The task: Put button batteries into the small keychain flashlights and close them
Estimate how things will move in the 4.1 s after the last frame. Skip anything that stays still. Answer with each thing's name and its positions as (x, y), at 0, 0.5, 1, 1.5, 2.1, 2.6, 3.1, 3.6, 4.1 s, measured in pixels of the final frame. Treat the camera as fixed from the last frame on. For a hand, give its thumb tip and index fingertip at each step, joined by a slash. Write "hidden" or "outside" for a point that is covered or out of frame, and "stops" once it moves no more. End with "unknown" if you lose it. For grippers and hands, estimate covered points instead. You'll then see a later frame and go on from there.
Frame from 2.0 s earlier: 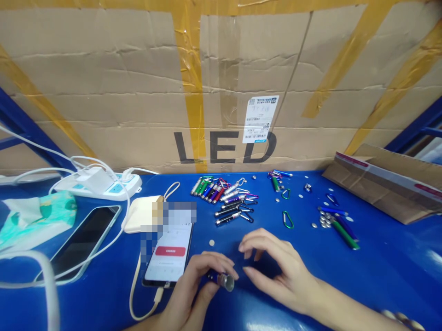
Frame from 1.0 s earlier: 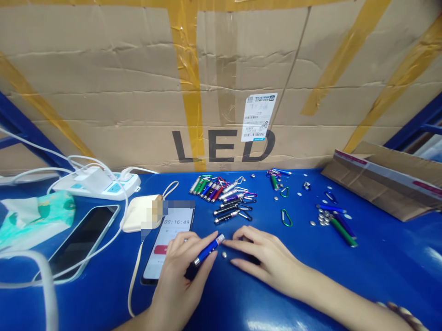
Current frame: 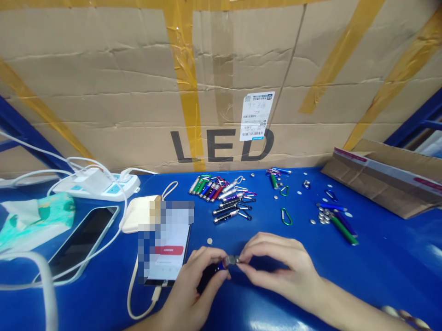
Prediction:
blue keychain flashlight: (223, 264) (219, 261) (219, 266) (201, 257) (225, 268) (223, 264) (222, 267) (220, 262) (221, 261)
silver button battery: (209, 241) (209, 241) (209, 241) (217, 244) (228, 248) (230, 255) hidden hidden hidden
left hand: (224, 268)/(230, 265) (218, 264)/(227, 260) (219, 266)/(229, 265) (203, 259)/(212, 264) (226, 273)/(231, 269) (225, 270)/(230, 265) (223, 272)/(231, 264) (223, 266)/(227, 260) (225, 265)/(228, 263)
right hand: (241, 266)/(239, 263) (240, 275)/(229, 266) (236, 285)/(228, 270) (219, 286)/(206, 241) (231, 249)/(227, 249) (243, 259)/(229, 258) (244, 266)/(232, 264) (257, 240)/(249, 235) (277, 196)/(276, 197)

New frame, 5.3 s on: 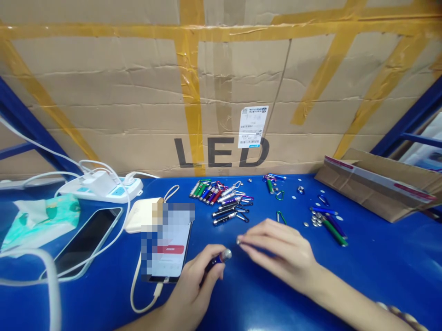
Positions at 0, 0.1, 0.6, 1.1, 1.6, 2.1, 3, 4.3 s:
blue keychain flashlight: (219, 259) (220, 259) (219, 259) (218, 256) (220, 259) (219, 257) (220, 256) (234, 278)
silver button battery: (238, 241) (234, 255) hidden hidden hidden hidden hidden hidden
silver button battery: hidden hidden hidden hidden hidden (268, 191) (250, 224) (245, 279)
left hand: (221, 260)/(229, 259) (222, 260)/(231, 260) (222, 261)/(229, 261) (224, 257)/(226, 257) (225, 261)/(230, 264) (223, 257)/(229, 260) (224, 255)/(229, 254) (231, 280)/(237, 275)
right hand: (248, 243)/(241, 238) (244, 259)/(235, 253) (240, 268)/(229, 258) (273, 201)/(266, 196) (277, 195)/(271, 191) (272, 196)/(266, 194) (250, 224)/(250, 226) (237, 275)/(247, 301)

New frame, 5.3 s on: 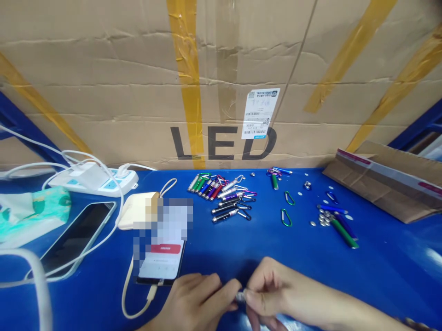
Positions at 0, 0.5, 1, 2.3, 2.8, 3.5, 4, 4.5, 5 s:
blue keychain flashlight: (237, 296) (226, 276) (217, 269) (217, 272) (224, 272) (222, 263) (214, 255) (216, 263) (222, 266)
silver button battery: (244, 296) (258, 246) (258, 246) (258, 246) hidden hidden (224, 267) (233, 248) (231, 260)
silver button battery: hidden hidden hidden (274, 205) (236, 276) (233, 259) hidden hidden hidden
left hand: (232, 297)/(238, 285) (228, 284)/(235, 273) (223, 269)/(225, 265) (220, 276)/(229, 271) (226, 275)/(236, 266) (225, 264)/(229, 268) (218, 254)/(221, 265) (224, 261)/(229, 268) (227, 269)/(237, 274)
right hand: (239, 296)/outside (244, 246)/(249, 294) (296, 193)/(284, 195) (272, 204)/(275, 206) (237, 288)/(234, 273) (233, 263)/(232, 256) (225, 272)/(217, 269) (234, 255)/(232, 254) (239, 269)/(229, 269)

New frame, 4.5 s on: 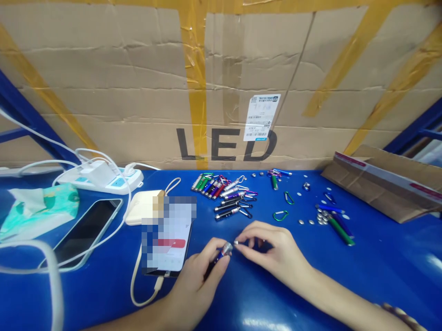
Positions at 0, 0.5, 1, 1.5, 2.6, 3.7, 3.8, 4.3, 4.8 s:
silver button battery: (236, 243) (235, 253) hidden hidden hidden hidden hidden hidden hidden
silver button battery: hidden hidden hidden (260, 235) (248, 238) (239, 251) (238, 250) hidden hidden
left hand: (229, 253)/(233, 260) (232, 260)/(241, 265) (226, 252)/(229, 259) (225, 255)/(232, 262) (231, 258)/(236, 255) (230, 259)/(234, 261) stops
right hand: (238, 247)/(236, 247) (243, 259)/(234, 259) (255, 240)/(250, 227) (259, 238)/(261, 236) (249, 240)/(245, 238) (249, 258)/(233, 246) (248, 258)/(233, 246) (268, 228)/(261, 227) (306, 224)/(305, 226)

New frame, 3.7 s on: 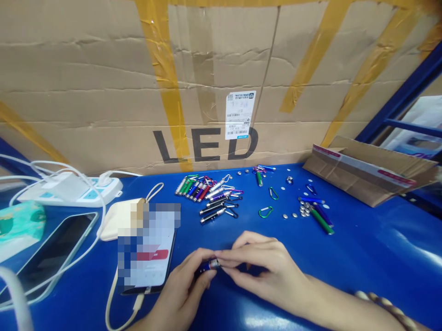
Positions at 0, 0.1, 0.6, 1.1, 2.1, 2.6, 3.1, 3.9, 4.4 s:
silver button battery: (285, 216) (285, 216) (284, 216) (284, 217) (279, 214) (273, 211) (274, 204) (273, 207) (268, 203)
left hand: (213, 267)/(218, 268) (212, 265)/(217, 268) (213, 260)/(216, 266) stops
right hand: (228, 264)/(210, 255) (228, 265)/(210, 256) (247, 230)/(240, 230) (289, 219)/(288, 221) (282, 213)/(285, 217) (275, 209)/(287, 222) (278, 207)/(278, 201) (275, 207)/(276, 209) (269, 202)/(272, 202)

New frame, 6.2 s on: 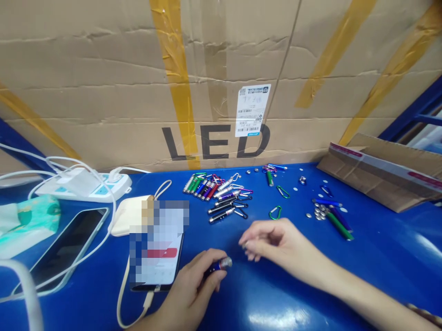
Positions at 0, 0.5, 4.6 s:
silver button battery: (244, 246) (230, 263) hidden
right hand: (241, 240)/(239, 244) (229, 277)/(232, 266) (291, 198)/(289, 198)

